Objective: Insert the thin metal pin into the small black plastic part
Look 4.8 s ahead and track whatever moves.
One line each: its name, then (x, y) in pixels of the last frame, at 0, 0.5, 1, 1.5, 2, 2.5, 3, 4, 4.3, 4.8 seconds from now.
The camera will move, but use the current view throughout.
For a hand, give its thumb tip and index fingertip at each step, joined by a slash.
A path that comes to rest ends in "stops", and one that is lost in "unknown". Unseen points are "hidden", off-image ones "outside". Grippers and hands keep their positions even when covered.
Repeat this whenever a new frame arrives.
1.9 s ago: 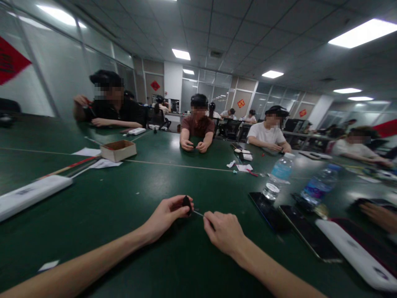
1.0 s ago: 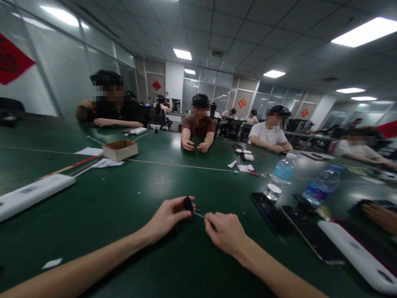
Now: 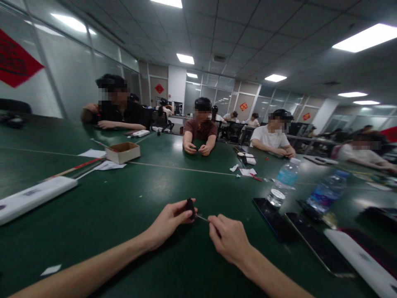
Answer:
small black plastic part: (191, 209) (190, 208) (191, 208) (190, 210) (193, 218) (191, 211) stops
left hand: (192, 213)/(197, 200) (191, 208)/(196, 201) (191, 210)/(196, 200) (192, 213)/(197, 208) (195, 217)/(200, 214) (191, 212)/(196, 204) stops
right hand: (212, 226)/(209, 224) (210, 229)/(206, 221) (210, 229)/(205, 221) (211, 229)/(206, 223) (213, 222)/(209, 215) (211, 228)/(208, 227) stops

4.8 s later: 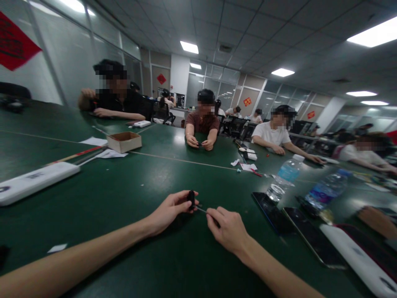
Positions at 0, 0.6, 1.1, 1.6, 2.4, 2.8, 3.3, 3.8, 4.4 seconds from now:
thin metal pin tool with black handle: (210, 214) (210, 216) (210, 214) (214, 207) (210, 217) (210, 214) (211, 209) (212, 206) (210, 212)
left hand: (192, 202)/(198, 193) (193, 205)/(200, 195) (194, 203)/(199, 195) (196, 208)/(201, 201) (193, 204)/(199, 195) (193, 202)/(199, 197) (194, 202)/(198, 196) (192, 199)/(197, 193) (192, 199)/(196, 192)
right hand: (211, 217)/(207, 214) (211, 217)/(207, 216) (211, 217)/(208, 214) (214, 211)/(210, 207) (210, 218)/(207, 216) (210, 218)/(207, 214) (211, 213)/(209, 206) (214, 213)/(211, 206) (212, 215)/(208, 211)

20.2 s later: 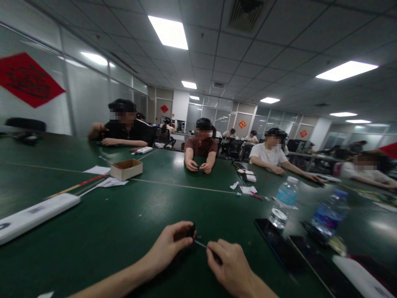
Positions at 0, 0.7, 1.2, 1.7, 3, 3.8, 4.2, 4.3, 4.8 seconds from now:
small black plastic part: (192, 232) (191, 231) (190, 229) (190, 229) (191, 230) (189, 232) (196, 242) (193, 237) (192, 235)
thin metal pin tool with black handle: (209, 249) (209, 249) (209, 248) (209, 248) (209, 247) (209, 247) (214, 235) (215, 233) (210, 239)
left hand: (193, 240)/(198, 227) (194, 238)/(197, 226) (193, 236)/(196, 225) (193, 235)/(196, 225) (192, 236)/(197, 226) (192, 234)/(197, 229) (197, 244)/(201, 240) (196, 241)/(201, 237) (192, 230)/(199, 226)
right hand: (212, 252)/(208, 252) (212, 252)/(208, 252) (211, 250)/(208, 250) (211, 250)/(208, 250) (210, 249)/(207, 248) (211, 250)/(208, 249) (215, 241)/(210, 237) (215, 239)/(211, 236) (214, 245)/(209, 239)

